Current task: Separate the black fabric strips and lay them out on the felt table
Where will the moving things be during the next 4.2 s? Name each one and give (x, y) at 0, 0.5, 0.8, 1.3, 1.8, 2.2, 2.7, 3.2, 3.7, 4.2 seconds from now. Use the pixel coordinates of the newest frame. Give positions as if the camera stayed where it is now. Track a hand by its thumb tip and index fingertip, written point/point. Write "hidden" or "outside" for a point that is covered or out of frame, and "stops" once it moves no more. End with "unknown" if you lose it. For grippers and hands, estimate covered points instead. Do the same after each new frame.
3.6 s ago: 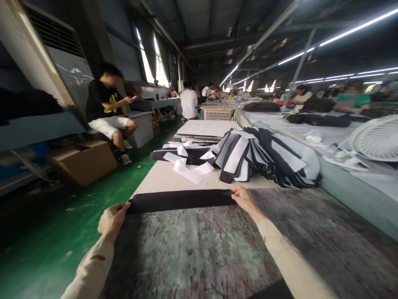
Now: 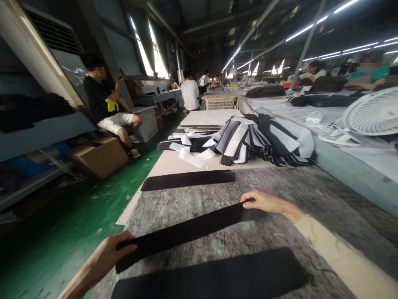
black fabric strip: (190, 230) (192, 182) stops
left hand: (140, 242)/(136, 244) (143, 184)/(141, 187) stops
right hand: (244, 206)/(243, 208) (235, 174)/(233, 173) (234, 174)/(233, 172) (232, 175)/(233, 173) (233, 177)/(233, 173) (233, 176)/(233, 174) (233, 177)/(232, 174) (234, 179)/(229, 177) (237, 179)/(231, 176) (240, 180)/(230, 178)

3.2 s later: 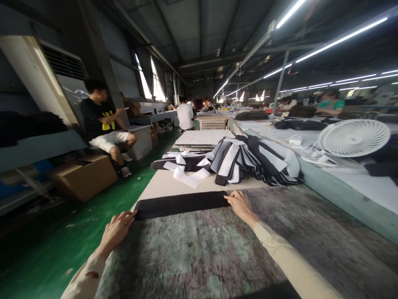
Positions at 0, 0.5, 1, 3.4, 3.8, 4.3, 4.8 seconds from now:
right hand: (228, 201)/(224, 198) (231, 201)/(225, 198) (234, 202)/(224, 199) (270, 278)/(274, 286) (277, 292)/(274, 283) (277, 289)/outside (266, 275)/(295, 298)

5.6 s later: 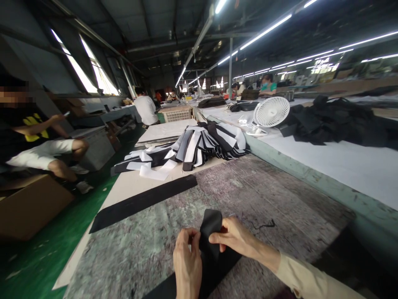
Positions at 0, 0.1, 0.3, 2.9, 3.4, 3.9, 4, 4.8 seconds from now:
black fabric strip: (206, 264) (204, 265) (202, 267) (152, 260) (138, 256) (113, 262) (117, 248) (145, 201)
right hand: (206, 238)/(218, 240) (208, 236)/(214, 236) (208, 230)/(211, 233) (190, 199)/(194, 202) (186, 175)/(188, 177) (188, 186)/(193, 189) (191, 187)/(194, 190) (193, 181)/(194, 180)

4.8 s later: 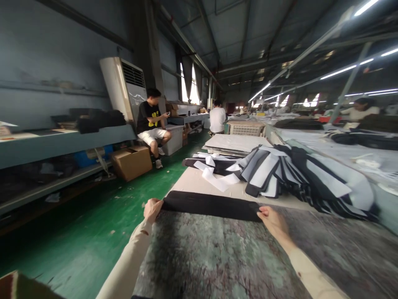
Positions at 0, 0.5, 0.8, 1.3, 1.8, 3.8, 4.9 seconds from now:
left hand: (163, 199)/(161, 204) (162, 200)/(161, 205) (163, 199)/(160, 202) (163, 200)/(161, 204) (164, 199)/(161, 202) outside outside
right hand: (259, 212)/(259, 210) (259, 213)/(259, 209) (258, 211)/(260, 210) (258, 213)/(259, 210) (258, 212)/(259, 210) outside outside

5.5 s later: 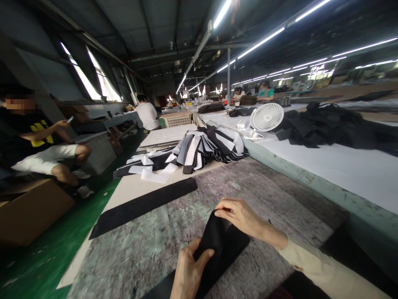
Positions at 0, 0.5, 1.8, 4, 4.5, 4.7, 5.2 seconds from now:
black fabric strip: (208, 249) (189, 251) (190, 258) (147, 265) (146, 233) (151, 209) (154, 203)
right hand: (214, 213)/(217, 218) (209, 196)/(219, 203) (189, 243)/(180, 216) (189, 201)/(195, 207) (194, 187)/(196, 192) (194, 185)/(195, 186) (194, 184)/(194, 183)

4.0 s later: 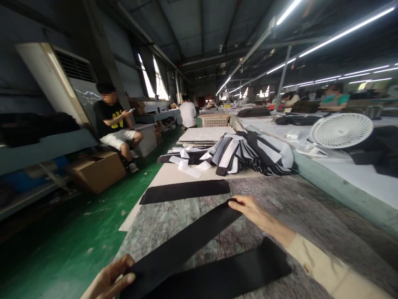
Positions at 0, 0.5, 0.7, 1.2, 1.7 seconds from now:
black fabric strip: (185, 243) (181, 216) (185, 196) (187, 192) (184, 192)
right hand: (228, 201)/(232, 209) (229, 190)/(230, 195) (227, 187)/(228, 189) (227, 186)/(227, 186) (226, 188)/(226, 186)

